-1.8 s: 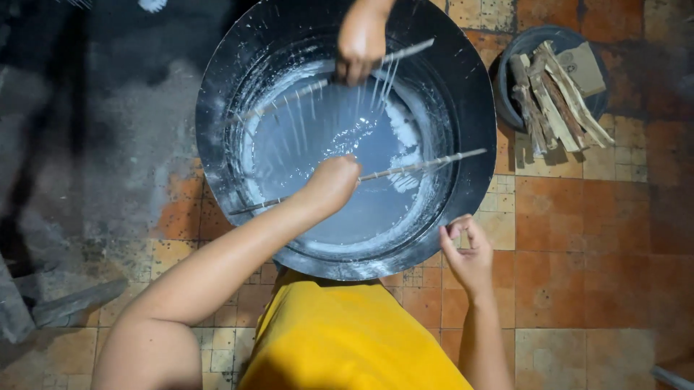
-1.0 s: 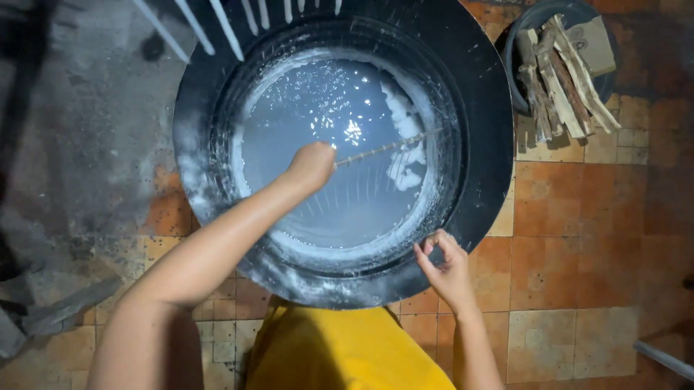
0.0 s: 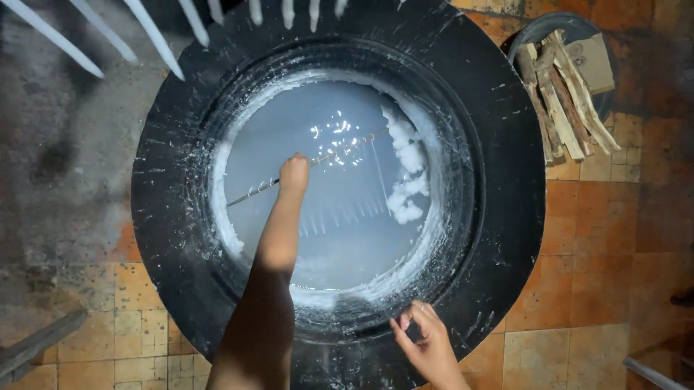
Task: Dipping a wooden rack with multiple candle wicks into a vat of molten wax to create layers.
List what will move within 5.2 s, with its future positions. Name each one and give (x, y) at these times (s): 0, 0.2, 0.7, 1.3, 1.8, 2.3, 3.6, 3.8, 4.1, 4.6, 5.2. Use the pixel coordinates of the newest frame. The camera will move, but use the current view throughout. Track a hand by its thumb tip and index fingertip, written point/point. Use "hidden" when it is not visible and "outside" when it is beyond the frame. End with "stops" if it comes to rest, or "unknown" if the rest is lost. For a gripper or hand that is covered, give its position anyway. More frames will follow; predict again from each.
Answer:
wooden rod with hanging candle wicks: (307, 167) (307, 168) (313, 139) (352, 243) outside (382, 292) (322, 205) (315, 192) (323, 178) (375, 335) outside
left hand: (296, 168)/(303, 169) (296, 169)/(303, 169) (294, 147)/(295, 148) (338, 250)/(336, 253) outside (365, 297)/(360, 298) (310, 210)/(317, 208) (305, 192)/(310, 191) (312, 184)/(310, 183) (378, 334)/(368, 318) outside
right hand: (394, 322)/(406, 333) (395, 328)/(408, 340) (409, 374)/(423, 387) (562, 375)/(574, 370) outside (585, 385)/(601, 356) (369, 319)/(364, 295) (386, 317)/(381, 290) (442, 268)/(438, 242) (533, 347)/(527, 339) outside

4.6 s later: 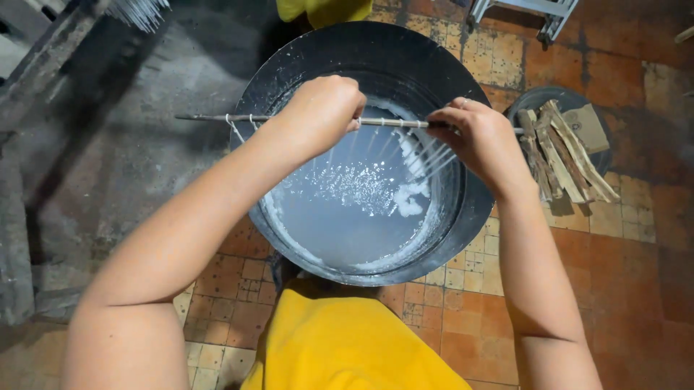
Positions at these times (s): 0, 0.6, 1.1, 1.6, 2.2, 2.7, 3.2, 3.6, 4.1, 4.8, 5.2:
wooden rod with hanging candle wicks: (354, 121) (365, 145) (365, 167) (370, 180) (365, 160) (346, 159) (338, 189) (337, 177) (345, 116) (358, 121) (359, 126)
left hand: (356, 127)/(352, 118) (394, 152)/(388, 138) (354, 172)/(352, 163) (321, 189)/(320, 178) (338, 163)/(337, 159) (321, 154)/(321, 155) (317, 187)/(319, 188) (317, 171)/(318, 174) (316, 117)/(314, 115) (316, 129)/(316, 128) (319, 134)/(321, 130)
right hand: (433, 132)/(428, 125) (452, 153)/(443, 144) (444, 172)/(437, 164) (447, 186)/(438, 178) (415, 159)/(418, 157) (381, 162)/(380, 160) (366, 190)/(369, 181) (368, 180)/(372, 170) (396, 125)/(403, 121) (442, 121)/(442, 115) (450, 130)/(452, 118)

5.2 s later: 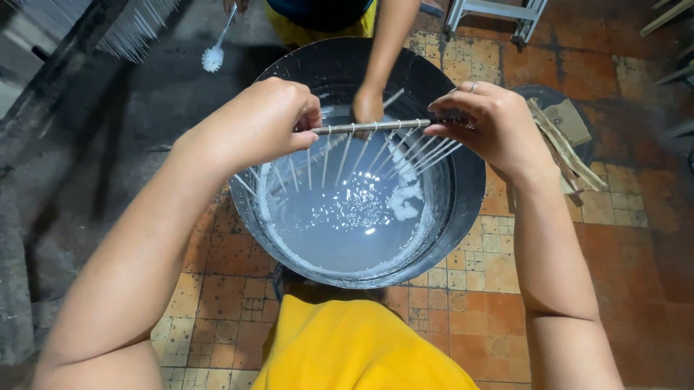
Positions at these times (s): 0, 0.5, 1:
wooden rod with hanging candle wicks: (347, 128) (354, 143) (369, 173)
left hand: (310, 138)/(312, 134) (325, 152)/(325, 148) (363, 177)/(358, 171)
right hand: (431, 125)/(432, 114) (439, 145)/(443, 137) (439, 171)/(442, 166)

